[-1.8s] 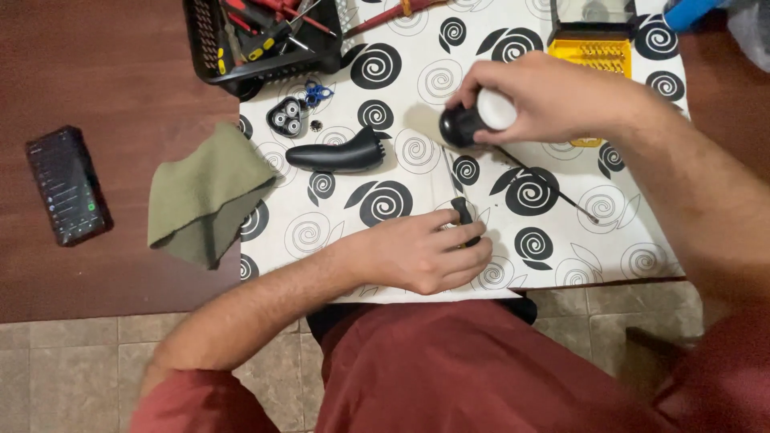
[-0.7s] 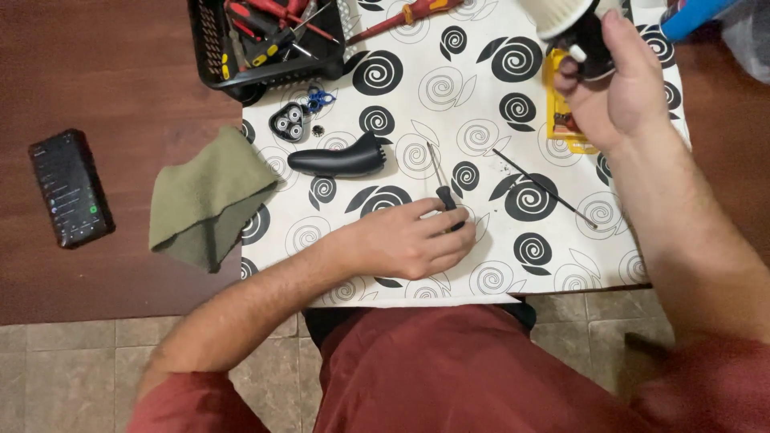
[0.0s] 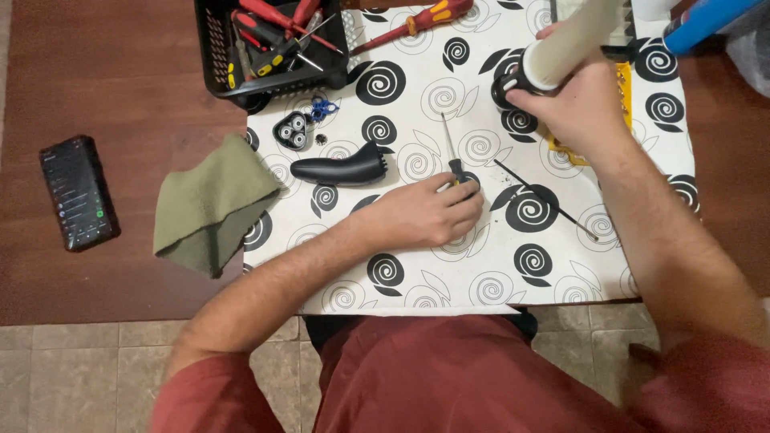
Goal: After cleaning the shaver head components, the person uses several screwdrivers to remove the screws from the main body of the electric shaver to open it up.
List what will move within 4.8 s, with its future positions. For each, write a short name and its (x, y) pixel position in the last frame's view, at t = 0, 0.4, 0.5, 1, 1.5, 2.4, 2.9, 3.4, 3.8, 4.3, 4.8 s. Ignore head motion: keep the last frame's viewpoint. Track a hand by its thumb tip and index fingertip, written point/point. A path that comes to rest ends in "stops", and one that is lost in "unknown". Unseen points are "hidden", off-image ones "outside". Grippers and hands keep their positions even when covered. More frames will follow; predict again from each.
black-handled brush with long pale bristles: (547, 65) (530, 67) stops
black and yellow screwdriver: (456, 166) (455, 163) (455, 163) (455, 165) (517, 156) (512, 158) (517, 143) (557, 94) (495, 125) (474, 170) (462, 181)
black electric shaver body: (342, 168) (342, 168) (342, 168) (413, 144) (395, 108) (445, 158) (437, 147) (409, 138) (416, 143) (421, 153) (424, 163)
left hand: (464, 215)/(480, 206) (442, 212)/(464, 180) (412, 201)/(409, 137) (417, 176)/(417, 110) (393, 143)/(371, 97) (418, 141)/(418, 143) (436, 177)/(426, 118) (396, 124)/(407, 95) (406, 127)/(412, 94) (412, 136)/(429, 97) (419, 146)/(442, 112)
right hand: (510, 96)/(540, 43) (526, 115)/(556, 56) (557, 109)/(581, 68) (465, 208)/(448, 206) (510, 182)/(515, 144) (472, 181)/(485, 137) (481, 156)/(487, 133) (612, 46)/(571, 43) (512, 162)/(526, 107) (482, 209)/(491, 154) (484, 226)/(480, 163)

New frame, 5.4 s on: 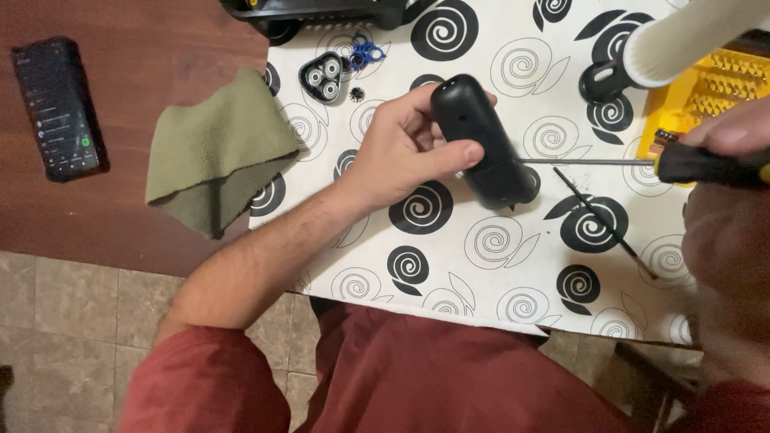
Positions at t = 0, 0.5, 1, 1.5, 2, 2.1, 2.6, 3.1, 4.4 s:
black and yellow screwdriver: (676, 164) (638, 156) (605, 176) (602, 204) (585, 197) (576, 199) (543, 198) (552, 177) (550, 147)
black electric shaver body: (484, 142) (476, 173) (476, 185) (477, 198) (477, 204) (477, 204) (478, 203) (477, 203) (472, 196)
left hand: (480, 153)/(485, 105) (476, 137)/(488, 159) (486, 144)/(479, 180) (493, 157)/(493, 192) (487, 159)/(486, 195) (486, 159)/(489, 193) (487, 160)/(485, 196) (485, 158)/(479, 195) (478, 147)/(481, 185)
right hand: (732, 144)/(720, 133) (655, 187)/(702, 135) (599, 213)/(670, 160) (589, 249)/(584, 194) (578, 238)/(595, 214) (572, 238)/(617, 231) (544, 239)/(548, 208) (553, 238)/(556, 170) (562, 171)/(578, 155)

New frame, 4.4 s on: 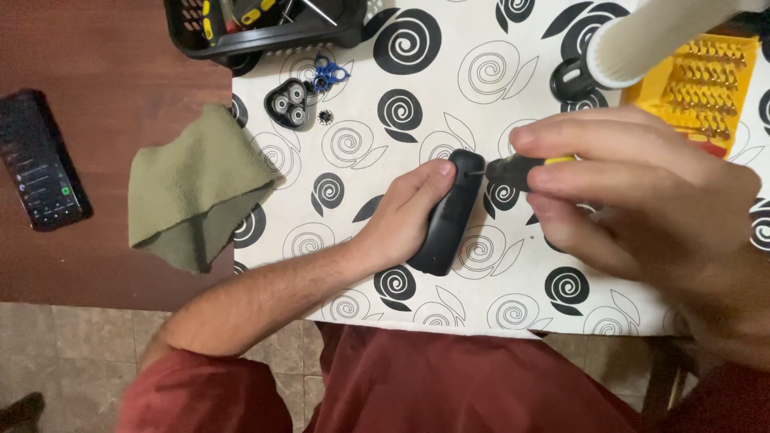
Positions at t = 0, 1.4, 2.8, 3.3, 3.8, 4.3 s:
black and yellow screwdriver: (510, 172) (512, 162) (516, 152) (517, 153) (520, 163) (519, 159)
right hand: (527, 193)/(536, 182) (507, 174)/(559, 141) (507, 191)/(587, 126) (501, 169)/(580, 136) (509, 207)/(577, 144) (495, 192)/(579, 145)

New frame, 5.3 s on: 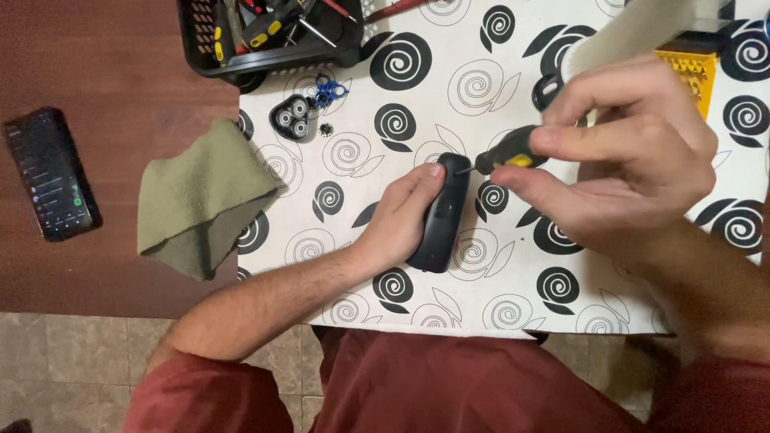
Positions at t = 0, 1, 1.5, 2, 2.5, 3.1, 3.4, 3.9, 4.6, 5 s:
black and yellow screwdriver: (500, 156) (499, 159) (494, 154) (506, 166) (506, 146) (503, 160) (496, 173) (501, 149) stops
right hand: (487, 178)/(547, 138) (486, 182)/(548, 140) (495, 183)/(527, 139) (487, 200)/(540, 148) (501, 156)/(560, 124) (499, 178)/(545, 136) (484, 236)/(542, 155) (498, 157)/(536, 112) (493, 168)/(547, 116) (500, 158)/(552, 128)

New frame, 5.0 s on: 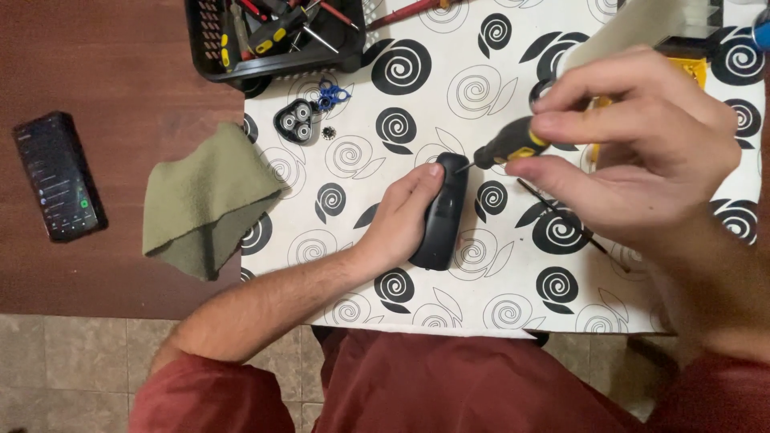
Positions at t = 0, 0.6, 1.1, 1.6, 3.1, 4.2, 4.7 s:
black and yellow screwdriver: (499, 149) (509, 146) (500, 143) (500, 145) (583, 100) (540, 129) (529, 129)
black electric shaver body: (442, 212) (443, 212) (443, 213) (442, 211) (421, 144) (426, 184) (425, 183)
left hand: (435, 166)/(445, 198) (438, 166)/(447, 197) (437, 168)/(444, 199) (437, 167)/(447, 197) (402, 152)/(435, 127) (424, 145)/(437, 169) (423, 144)/(438, 166)
right hand: (498, 156)/(546, 126) (496, 173)/(554, 119) (516, 144)/(543, 112) (496, 163)/(540, 114) (620, 97)/(700, 50) (562, 146)/(616, 98) (550, 132)/(612, 86)

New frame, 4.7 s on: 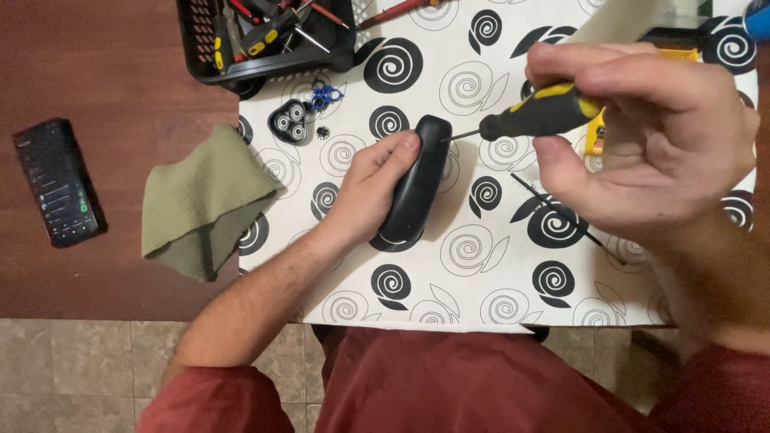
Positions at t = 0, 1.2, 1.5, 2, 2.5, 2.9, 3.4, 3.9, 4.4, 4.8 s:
black and yellow screwdriver: (511, 121) (506, 123) (506, 128) (505, 126) (527, 96) (531, 97) (529, 107) (516, 125) (480, 151) (484, 152)
black electric shaver body: (416, 179) (415, 180) (414, 180) (413, 178) (395, 142) (377, 124) (396, 149) (402, 148) (431, 153) (433, 153)
left hand: (413, 140)/(429, 163) (412, 141)/(426, 164) (411, 141)/(425, 163) (408, 137)/(422, 163) (406, 152)/(408, 119) (401, 149)/(392, 106) (399, 158)/(406, 124) (421, 165)/(409, 110) (432, 183)/(416, 123) (424, 170)/(414, 116)
right hand: (532, 124)/(590, 76) (526, 132)/(586, 101) (514, 144)/(581, 88) (545, 118)/(550, 94) (580, 89)/(571, 54) (580, 88)/(567, 54) (532, 105)/(491, 87) (466, 149)/(465, 101) (444, 185)/(439, 129) (447, 187)/(439, 132)

